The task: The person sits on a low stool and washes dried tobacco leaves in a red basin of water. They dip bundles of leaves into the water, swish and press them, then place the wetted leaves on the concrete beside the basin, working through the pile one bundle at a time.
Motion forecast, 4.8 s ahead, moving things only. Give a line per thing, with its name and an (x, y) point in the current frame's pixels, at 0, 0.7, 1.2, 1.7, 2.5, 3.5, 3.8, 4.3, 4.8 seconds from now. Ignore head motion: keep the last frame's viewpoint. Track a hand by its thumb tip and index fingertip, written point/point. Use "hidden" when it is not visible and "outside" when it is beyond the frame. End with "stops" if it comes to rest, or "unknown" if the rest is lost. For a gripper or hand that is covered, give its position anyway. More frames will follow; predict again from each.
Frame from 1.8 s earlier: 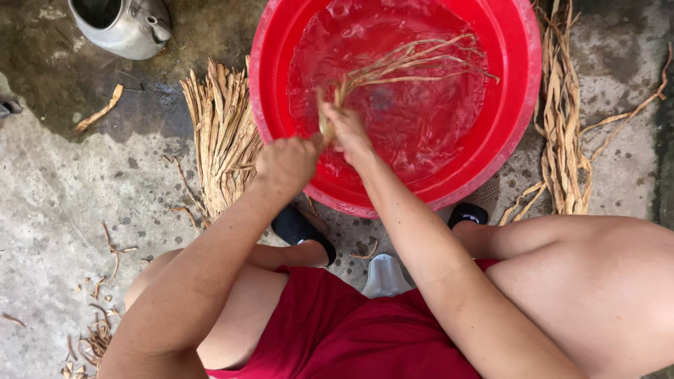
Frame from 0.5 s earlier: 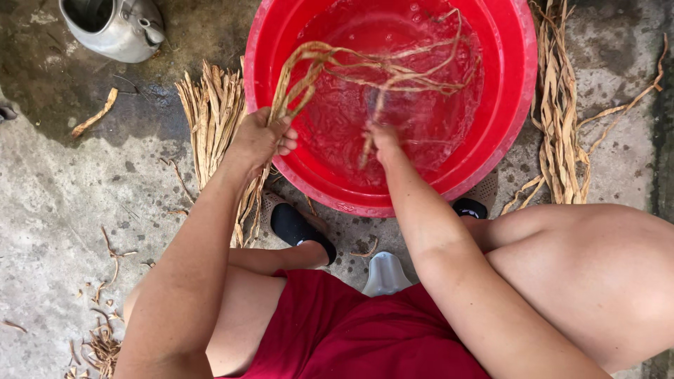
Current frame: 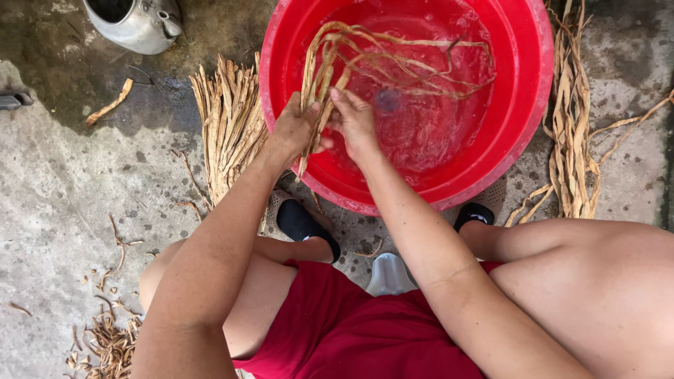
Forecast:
small bundle of tobacco leaves: (342, 42) (352, 112) (375, 90) (350, 79) (358, 111) (351, 101) (353, 117) (340, 96) (409, 94)
left hand: (317, 100)/(319, 106) (285, 136)/(289, 149) (341, 156)/(329, 172) (262, 117)/(265, 131) (272, 135)/(273, 147) (286, 114)/(266, 140) (292, 114)/(286, 136) (263, 57)/(254, 74) (279, 69)/(260, 39)
right hand: (330, 85)/(321, 92) (472, 89)/(450, 99) (345, 91)/(337, 95) (473, 83)/(456, 91) (469, 80)/(446, 86) (426, 77)/(455, 69) (321, 140)/(318, 97) (358, 105)/(331, 93) (403, 115)/(401, 118)

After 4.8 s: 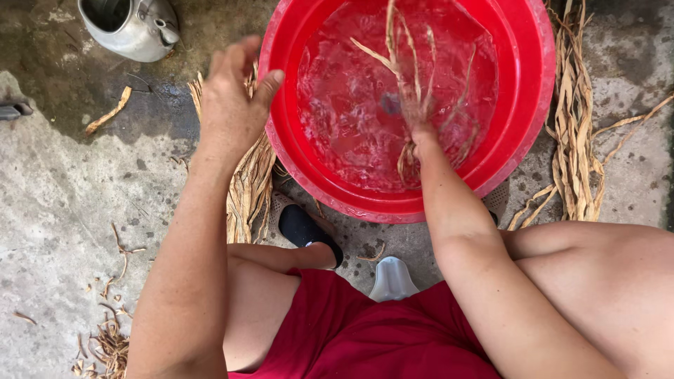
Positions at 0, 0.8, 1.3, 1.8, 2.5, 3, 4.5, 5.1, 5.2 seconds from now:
small bundle of tobacco leaves: (409, 95) (353, 90) (385, 135) (320, 83) (377, 132) (330, 109) (333, 138) (357, 155) (345, 122)
left hand: (278, 76)/(258, 47) (349, 99)/(345, 104) (369, 149)/(369, 146) (328, 73)/(331, 84) (366, 156)/(361, 153) (331, 119)/(329, 114) (318, 150)/(322, 143) (344, 161)/(348, 160) (329, 140)/(336, 143)
right hand: (403, 116)/(402, 119) (349, 78)/(336, 78) (457, 84)/(430, 79) (434, 91)/(416, 102) (396, 78)/(382, 75) (377, 76)/(335, 74) (467, 84)/(435, 83) (425, 85)/(419, 91) (456, 82)/(437, 90)

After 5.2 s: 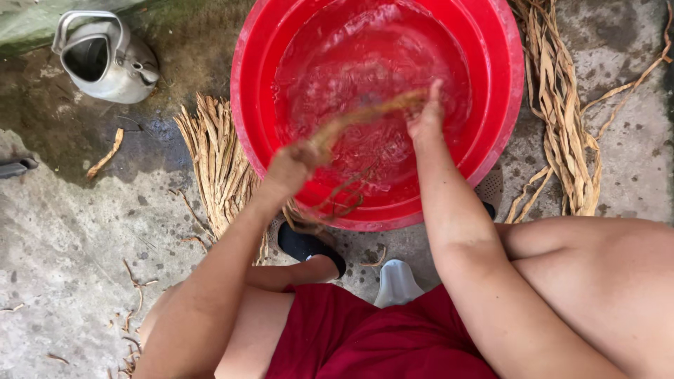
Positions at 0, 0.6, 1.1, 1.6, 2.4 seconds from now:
small bundle of tobacco leaves: (332, 132) (339, 148) (365, 145) (336, 75) (341, 31)
left hand: (316, 152)/(324, 154) (340, 162)/(331, 166) (331, 141)/(325, 134) (327, 27)/(336, 14) (347, 1)/outside
right hand: (437, 75)/(420, 86) (347, 86)/(340, 91) (366, 100)/(363, 98) (330, 56)/(319, 54) outside

